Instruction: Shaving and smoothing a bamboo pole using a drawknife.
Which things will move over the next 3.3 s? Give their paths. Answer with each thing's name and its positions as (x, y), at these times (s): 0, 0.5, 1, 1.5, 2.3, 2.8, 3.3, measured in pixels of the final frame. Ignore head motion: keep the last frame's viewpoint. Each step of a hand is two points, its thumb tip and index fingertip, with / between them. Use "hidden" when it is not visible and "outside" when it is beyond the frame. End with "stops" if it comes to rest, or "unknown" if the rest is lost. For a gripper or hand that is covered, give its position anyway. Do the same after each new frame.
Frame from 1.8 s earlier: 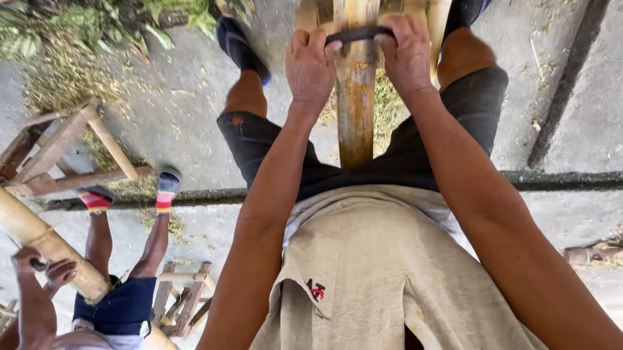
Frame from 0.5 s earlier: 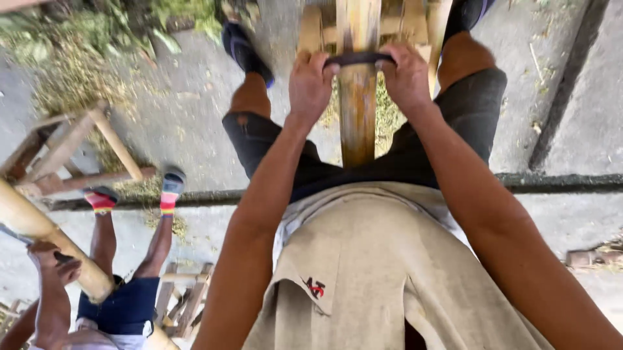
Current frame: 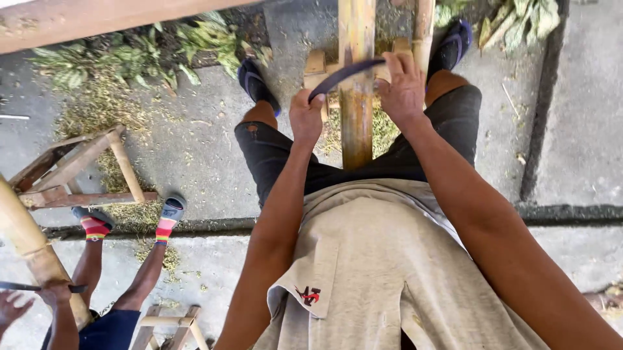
curved dark-bladed knife: (343, 74) (287, 88) (294, 90) (303, 76) outside hidden hidden
left hand: (322, 93)/(317, 95) (284, 119)/(288, 127) (290, 118)/(291, 129) (292, 107)/(294, 116) outside outside unknown
right hand: (381, 78)/(385, 56) (347, 127)/(344, 98) (347, 113)/(360, 77) (364, 72)/(373, 57) outside unknown

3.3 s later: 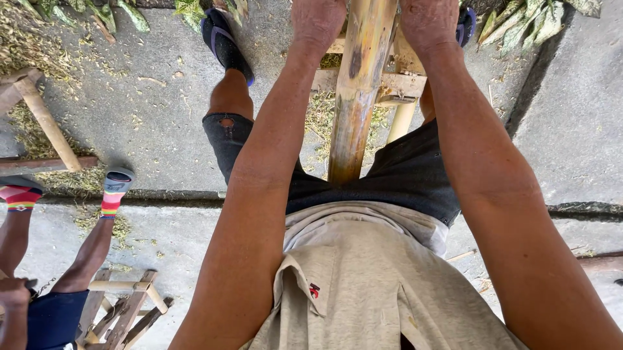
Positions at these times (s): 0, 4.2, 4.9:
curved dark-bladed knife: hidden (373, 18) (365, 35)

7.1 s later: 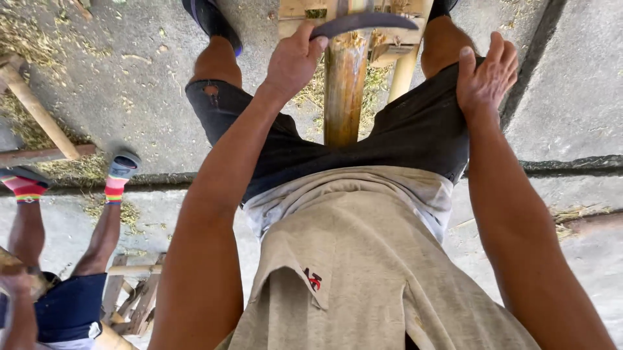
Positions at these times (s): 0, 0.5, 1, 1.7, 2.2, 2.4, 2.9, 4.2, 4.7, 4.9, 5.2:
curved dark-bladed knife: (356, 20) (344, 11) (327, 11) (364, 15) (341, 16) (360, 16) (362, 39) (358, 20) (363, 27) (351, 15) (355, 14)
left hand: (316, 26)/(311, 22) (318, 27)/(314, 22) (319, 29)/(313, 21) (328, 13)/(323, 19) (324, 11)/(316, 18) (325, 17)/(321, 15) (321, 34)/(316, 32) (335, 34)/(325, 36) (330, 39)/(323, 33) (331, 27)/(322, 17) (335, 18)/(325, 10)
right hand: (467, 47)/(498, 36) (470, 35)/(495, 30) (470, 34)/(493, 30) (469, 32)/(490, 27) (472, 33)/(492, 24) (471, 28)/(491, 21) (474, 27)/(494, 17) (468, 29)/(486, 28) (454, 27)/(467, 11) (381, 9)/(392, 5) (382, 4)/outside

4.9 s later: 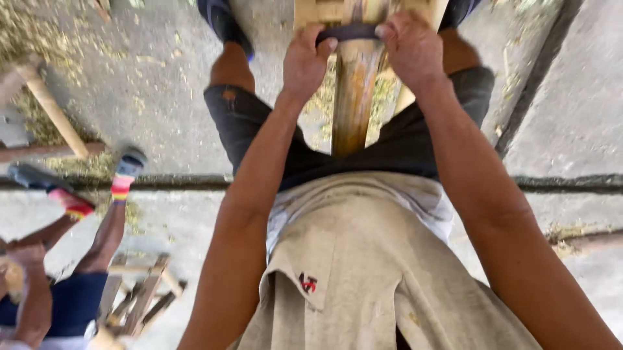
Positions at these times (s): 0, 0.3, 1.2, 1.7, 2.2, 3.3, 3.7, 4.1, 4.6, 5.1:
curved dark-bladed knife: (352, 31) (356, 30) (356, 41) (357, 26) (356, 9) (356, 28) (364, 40) (360, 31) (358, 33) (358, 65)
left hand: (333, 42)/(324, 32) (337, 34)/(328, 26) (336, 32)/(327, 29) (334, 31)/(326, 29) (335, 31)/(329, 29) (337, 45)/(331, 35) (346, 39)/(336, 28) (342, 34)/(332, 21) (336, 27)/(329, 12) (333, 72)/(323, 62)
right hand: (382, 27)/(392, 24) (383, 22)/(396, 17) (384, 30)/(395, 31) (385, 21)/(393, 20) (387, 31)/(402, 21) (384, 52)/(397, 34) (388, 36)/(390, 41) (387, 37)/(397, 34) (387, 22)/(403, 27) (386, 66)/(389, 60)

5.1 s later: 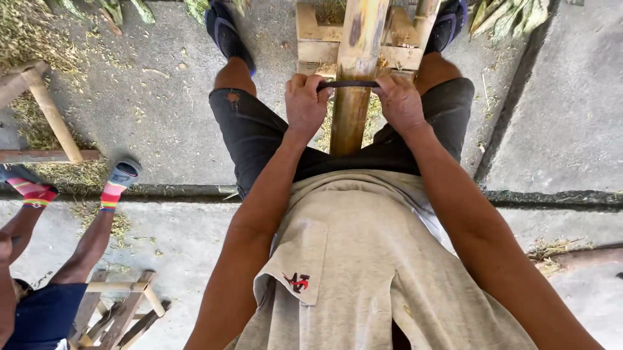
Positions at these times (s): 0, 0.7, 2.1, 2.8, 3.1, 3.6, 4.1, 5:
curved dark-bladed knife: (350, 84) (350, 79) (361, 63) (358, 65) (359, 70) (359, 72) (358, 77) (357, 76)
left hand: (328, 89)/(320, 80) (334, 63)/(338, 75) (348, 41)/(345, 43) (348, 40)/(346, 37) (344, 39)/(344, 39) (343, 42)/(341, 47) (342, 47)/(340, 51) (340, 58)/(338, 62)
right hand: (374, 86)/(377, 81) (390, 86)/(375, 76) (400, 57)/(394, 64) (403, 53)/(405, 48) (402, 59)/(399, 56) (402, 69)/(398, 66) (402, 70)/(397, 63) (399, 71)/(394, 74)

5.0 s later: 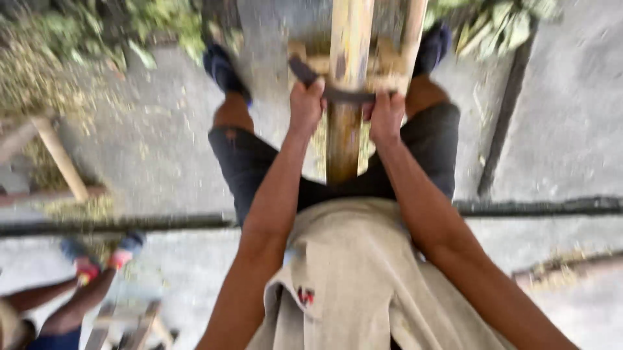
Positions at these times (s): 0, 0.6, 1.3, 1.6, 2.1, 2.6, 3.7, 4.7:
right hand: (381, 87)/(376, 90) (383, 85)/(379, 91) (380, 77)/(377, 82) (381, 74)/(377, 81) (377, 75)/(375, 73) (382, 88)/(381, 91) (383, 83)/(378, 89) (386, 87)/(382, 92)

